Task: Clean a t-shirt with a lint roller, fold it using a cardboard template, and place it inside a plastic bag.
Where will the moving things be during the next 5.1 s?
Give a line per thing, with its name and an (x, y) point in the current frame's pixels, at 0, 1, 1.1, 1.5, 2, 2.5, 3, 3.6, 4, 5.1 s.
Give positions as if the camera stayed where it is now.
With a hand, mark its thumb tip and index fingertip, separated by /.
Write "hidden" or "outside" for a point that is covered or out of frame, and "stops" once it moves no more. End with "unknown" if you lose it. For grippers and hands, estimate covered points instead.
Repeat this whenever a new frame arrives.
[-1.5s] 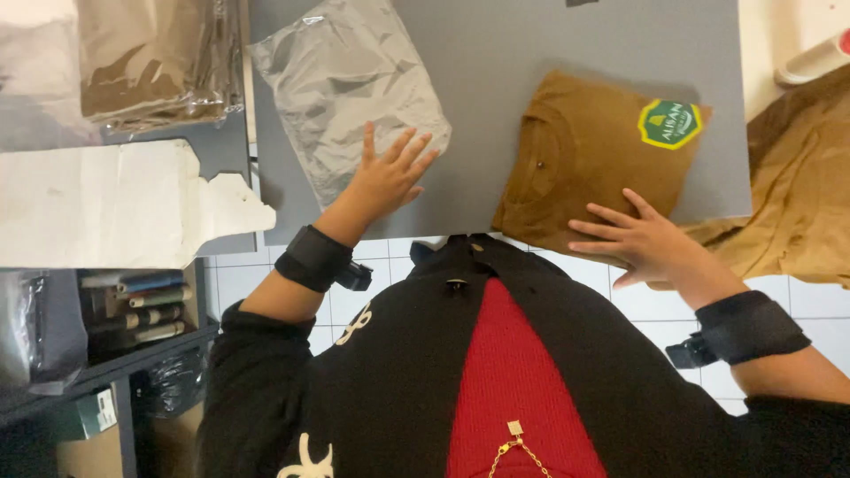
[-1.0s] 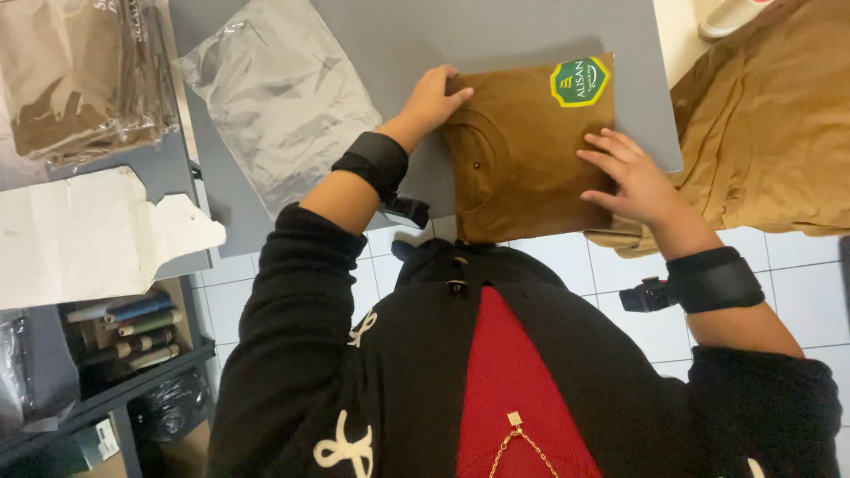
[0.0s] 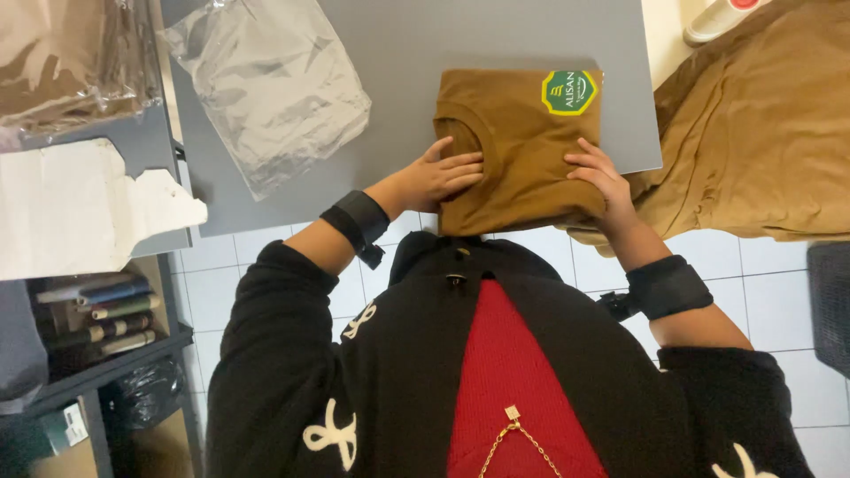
folded brown t-shirt with green logo: (518, 149) (516, 122) (516, 125) (501, 185) (506, 178) (437, 148) (455, 164) (429, 150) (447, 134) (445, 126)
wrinkled clear plastic bag: (270, 90) (270, 90) (270, 90) (270, 90) (314, 80) (324, 71) (300, 70) (299, 70) (298, 71) (377, 34)
left hand: (444, 212)/(478, 177) (478, 123)/(475, 104) (479, 137)/(484, 108) (374, 185)/(368, 124) (350, 152)/(344, 148) (373, 109)/(372, 107) (349, 94)/(349, 89) stops
right hand: (564, 198)/(572, 177) (533, 135)/(544, 82) (525, 154)/(537, 71) (520, 188)/(502, 165) (527, 189)/(524, 171) (457, 167)/(463, 150) (461, 168)/(475, 155) (442, 159)/(448, 139) (459, 156)/(464, 140) (465, 131)/(467, 122)

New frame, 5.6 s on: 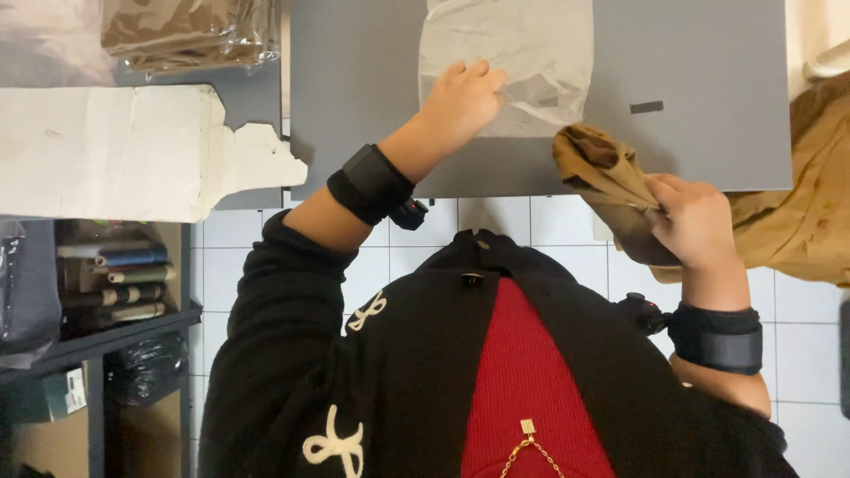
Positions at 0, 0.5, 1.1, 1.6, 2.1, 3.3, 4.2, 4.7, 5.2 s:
folded brown t-shirt with green logo: (616, 190) (597, 171) (611, 148) (662, 107) (656, 124) (622, 91) (665, 95) (660, 102) (625, 121)
wrinkled clear plastic bag: (507, 56) (525, 46) (576, 39) (592, 24) (592, 31) (535, 101) (573, 94) (557, 90) (542, 100)
left hand: (489, 99)/(492, 89) (550, 94)/(566, 70) (614, 101)/(658, 59) (606, 88)/(660, 36) (588, 94)/(637, 29) (528, 121)/(525, 66) (469, 133)/(466, 97) (465, 143)/(464, 100) (455, 142)/(454, 100)
right hand: (656, 207)/(646, 182) (620, 209)/(633, 185) (633, 142)/(643, 128) (662, 90)/(672, 76) (656, 101)/(680, 95) (612, 130)/(601, 71) (633, 176)/(610, 144) (609, 189)/(575, 188) (623, 96)/(609, 72)

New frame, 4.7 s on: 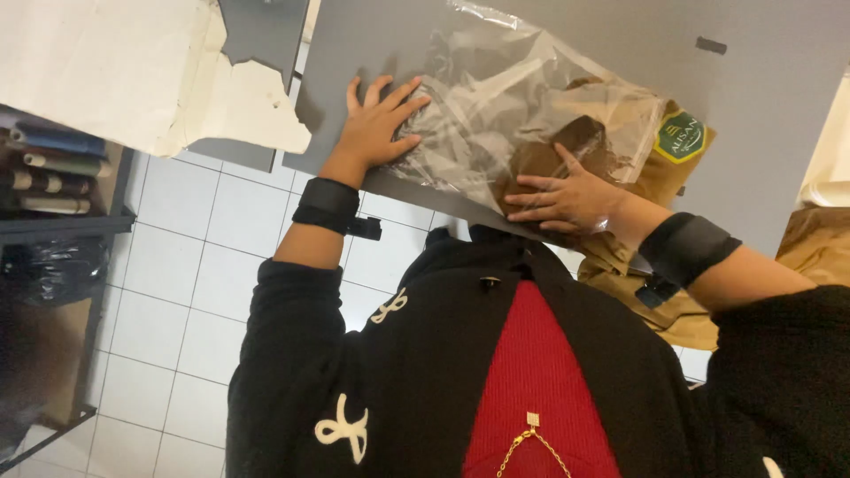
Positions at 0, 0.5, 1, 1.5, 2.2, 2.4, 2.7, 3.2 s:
folded brown t-shirt with green logo: (604, 159) (577, 163) (595, 161) (608, 157) (610, 162) (611, 159) (595, 154) (608, 149)
wrinkled clear plastic bag: (518, 119) (505, 122) (512, 130) (502, 140) (504, 159) (507, 153) (498, 142) (527, 119)
left hand: (419, 145)/(428, 102) (411, 141)/(419, 99) (455, 43)/(464, 33) (607, 73)/(599, 69) (613, 84)/(604, 67) (585, 78)/(572, 66) (490, 86)/(481, 59) (420, 125)/(408, 108)
right hand: (542, 226)/(511, 217) (581, 140)/(574, 113) (584, 137)/(571, 90) (576, 146)/(563, 96) (577, 162)/(554, 122) (577, 159)/(558, 108) (567, 145)/(551, 101) (602, 130)/(589, 95)

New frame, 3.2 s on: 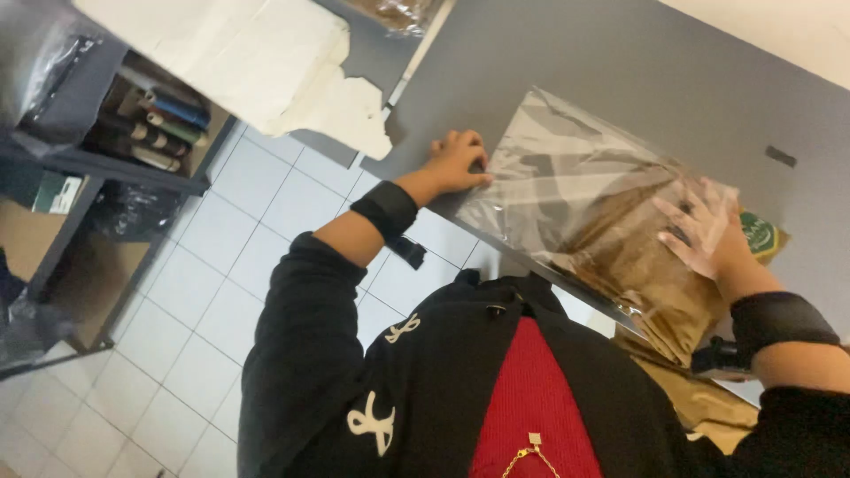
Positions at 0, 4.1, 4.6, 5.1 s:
folded brown t-shirt with green logo: (664, 255) hidden (599, 178) (621, 172)
smooth clear plastic bag: hidden outside (398, 39) (433, 41)
left hand: (489, 185)/(483, 167) outside (431, 160)/(459, 144) (430, 157)/(446, 122)

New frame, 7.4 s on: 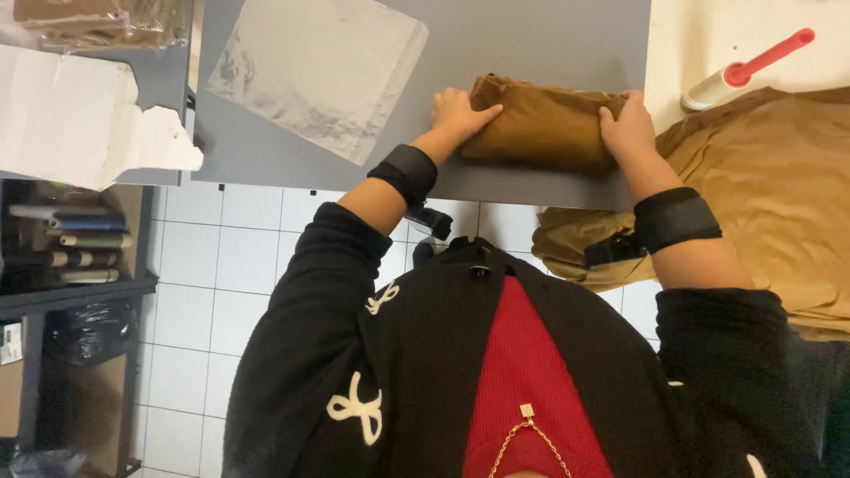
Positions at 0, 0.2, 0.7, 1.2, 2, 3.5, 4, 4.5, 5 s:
folded brown t-shirt with green logo: (545, 126) (545, 126) (529, 181) (542, 181) (454, 152) (486, 126) (491, 126) (505, 147) (510, 147)
smooth clear plastic bag: (319, 69) (319, 69) (319, 69) (293, 68) (289, 84) (354, 78) (381, 75) (382, 75) (431, 137)
left hand: (500, 108)/(471, 92) (513, 111)/(506, 89) (438, 142)/(439, 96) (359, 121)/(358, 122) (345, 90)/(341, 86) (453, 175)/(456, 164) (414, 163)/(423, 155) (401, 192)/(403, 163) (328, 101)/(332, 105)
right hand: (603, 110)/(628, 94) (587, 119)/(620, 72) (537, 183)/(524, 154) (554, 184)/(549, 155) (458, 145)/(461, 125) (422, 167)/(394, 138) (482, 106)/(501, 61) (496, 133)/(492, 85) (481, 128)/(463, 85)

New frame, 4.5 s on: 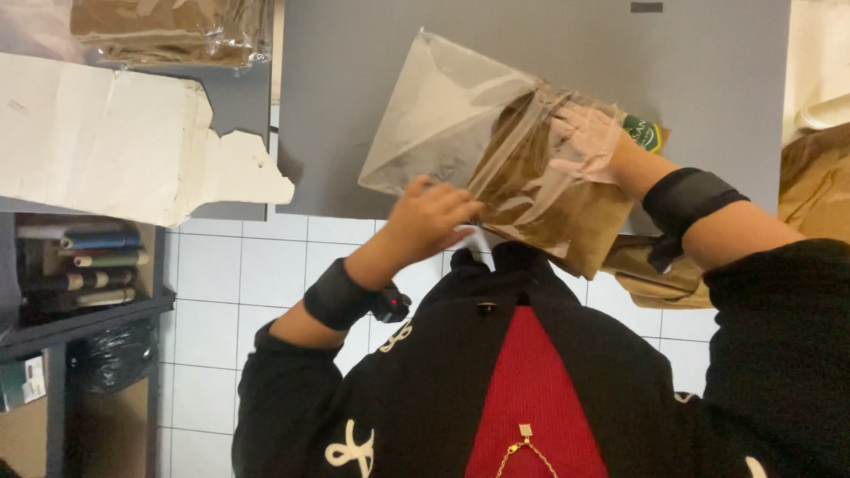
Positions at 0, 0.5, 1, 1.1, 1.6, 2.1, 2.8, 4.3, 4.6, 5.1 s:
folded brown t-shirt with green logo: (564, 179) (569, 178) (566, 181) (566, 184) (556, 178) (555, 169) (562, 197) (669, 54) (656, 63) (678, 94)
smooth clear plastic bag: (489, 143) (492, 174) (489, 175) (489, 177) (483, 176) (481, 161) (499, 176) (654, 161) (635, 155) (625, 175)
left hand: (471, 234)/(475, 206) (382, 137)/(383, 138) (388, 132)/(384, 133) (387, 127)/(386, 130) (376, 110)/(374, 108) (365, 84)/(368, 78) (473, 259)/(491, 228) (508, 101)/(505, 84) (491, 80)/(493, 48) (529, 70)/(527, 55)
right hand: (555, 166)/(551, 117) (538, 160)/(520, 118) (530, 178)/(511, 128) (531, 179)/(511, 126) (570, 197)/(538, 168) (581, 267)/(567, 212) (658, 229)/(647, 211) (751, 114)/(779, 42) (767, 95)/(803, 19) (810, 131)/outside

